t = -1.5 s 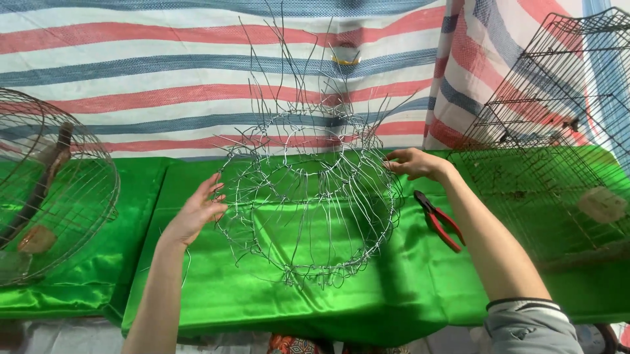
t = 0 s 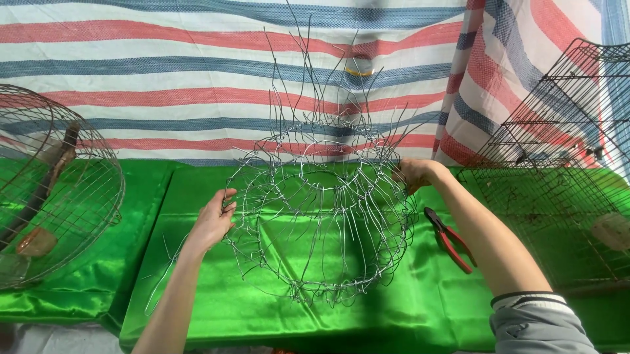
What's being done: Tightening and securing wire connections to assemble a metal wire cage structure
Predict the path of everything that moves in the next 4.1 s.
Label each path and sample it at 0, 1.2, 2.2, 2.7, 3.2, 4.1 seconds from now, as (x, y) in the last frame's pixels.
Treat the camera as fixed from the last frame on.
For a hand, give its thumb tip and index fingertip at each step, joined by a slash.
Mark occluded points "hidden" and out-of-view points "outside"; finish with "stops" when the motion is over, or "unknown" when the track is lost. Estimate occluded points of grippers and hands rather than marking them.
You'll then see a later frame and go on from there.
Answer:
left hand: (232, 215)/(235, 195) (230, 213)/(227, 178) (231, 212)/(227, 177) (231, 211)/(226, 177) (230, 213)/(226, 177) (226, 217)/(224, 181)
right hand: (406, 197)/(400, 185) (385, 176)/(391, 162) (386, 172)/(388, 164) (381, 165)/(386, 158) (382, 176)/(389, 161) (392, 164)/(388, 151)

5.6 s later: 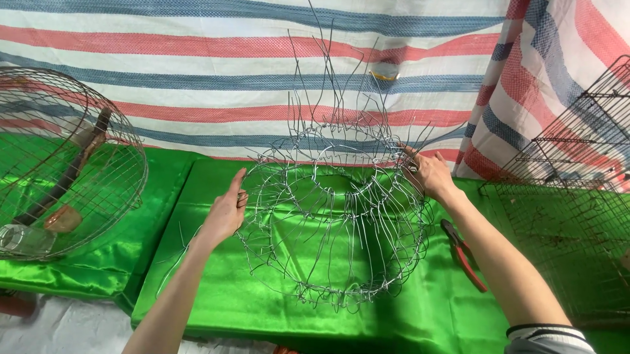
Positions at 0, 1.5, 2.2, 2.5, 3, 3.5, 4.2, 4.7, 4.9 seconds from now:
unfinished silver wire cage frame: (335, 206) (329, 197) (323, 205) (321, 206) (322, 207) (317, 209) (320, 208) stops
left hand: (244, 209)/(245, 173) (216, 183)/(231, 145) (237, 170)/(247, 146) (244, 176)/(247, 146) (240, 174)/(247, 149) (244, 175)/(247, 149) (240, 175)/(247, 148) (235, 188)/(232, 147) (217, 186)/(215, 150)
right hand: (419, 167)/(413, 156) (423, 180)/(423, 163) (401, 202)/(412, 180) (398, 203)/(411, 180) (400, 203)/(409, 178) (397, 203)/(409, 182) (403, 202)/(409, 178) (405, 224)/(418, 187) (423, 202)/(418, 197)

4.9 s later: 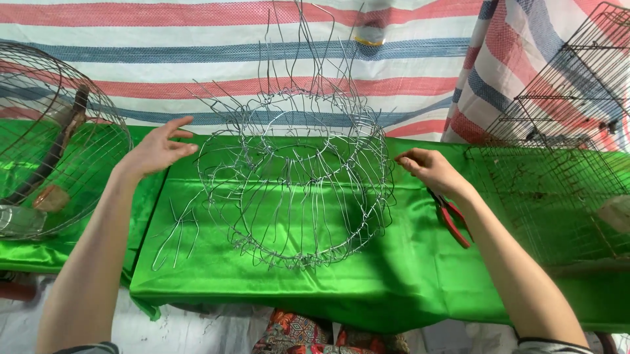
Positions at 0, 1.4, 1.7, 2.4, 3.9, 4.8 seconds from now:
left hand: (197, 152)/(192, 116) (392, 249)/(386, 224) (381, 251)/(382, 229) (384, 254)/(383, 225) (383, 238)/(384, 208) (181, 120)/(199, 126)
right hand: (400, 160)/(396, 156) (388, 141)/(381, 154) (386, 138)/(385, 152) (388, 132)/(395, 152) (391, 143)/(385, 152) (413, 180)/(413, 178)

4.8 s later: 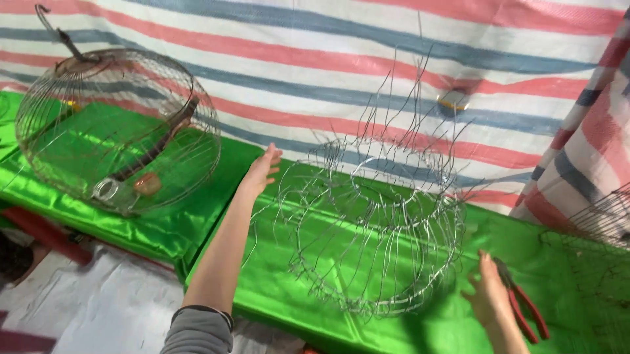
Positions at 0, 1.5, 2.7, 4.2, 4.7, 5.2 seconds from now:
unfinished silver wire cage frame: (376, 222) (389, 203) (407, 228) (401, 223) stops
left hand: (273, 145)/(282, 152) (301, 168)/(297, 174) (371, 184)/(355, 154) (377, 191)/(362, 159) (376, 193)/(363, 158) (375, 199)/(365, 159)
right hand: (485, 253)/(481, 250) (495, 188)/(486, 194) (484, 205)/(490, 186) (425, 207)/(434, 202) (429, 206)/(438, 200) (432, 208)/(441, 202)

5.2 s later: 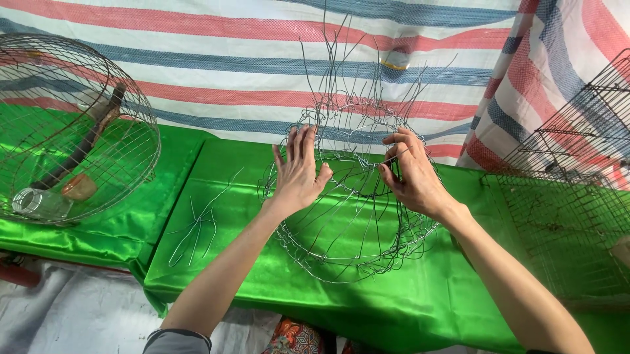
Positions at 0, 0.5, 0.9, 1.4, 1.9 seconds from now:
right hand: (380, 167)/(387, 160) (386, 168)/(393, 154) (408, 150)/(405, 136) (420, 131)/(405, 123) (400, 140)/(397, 138)

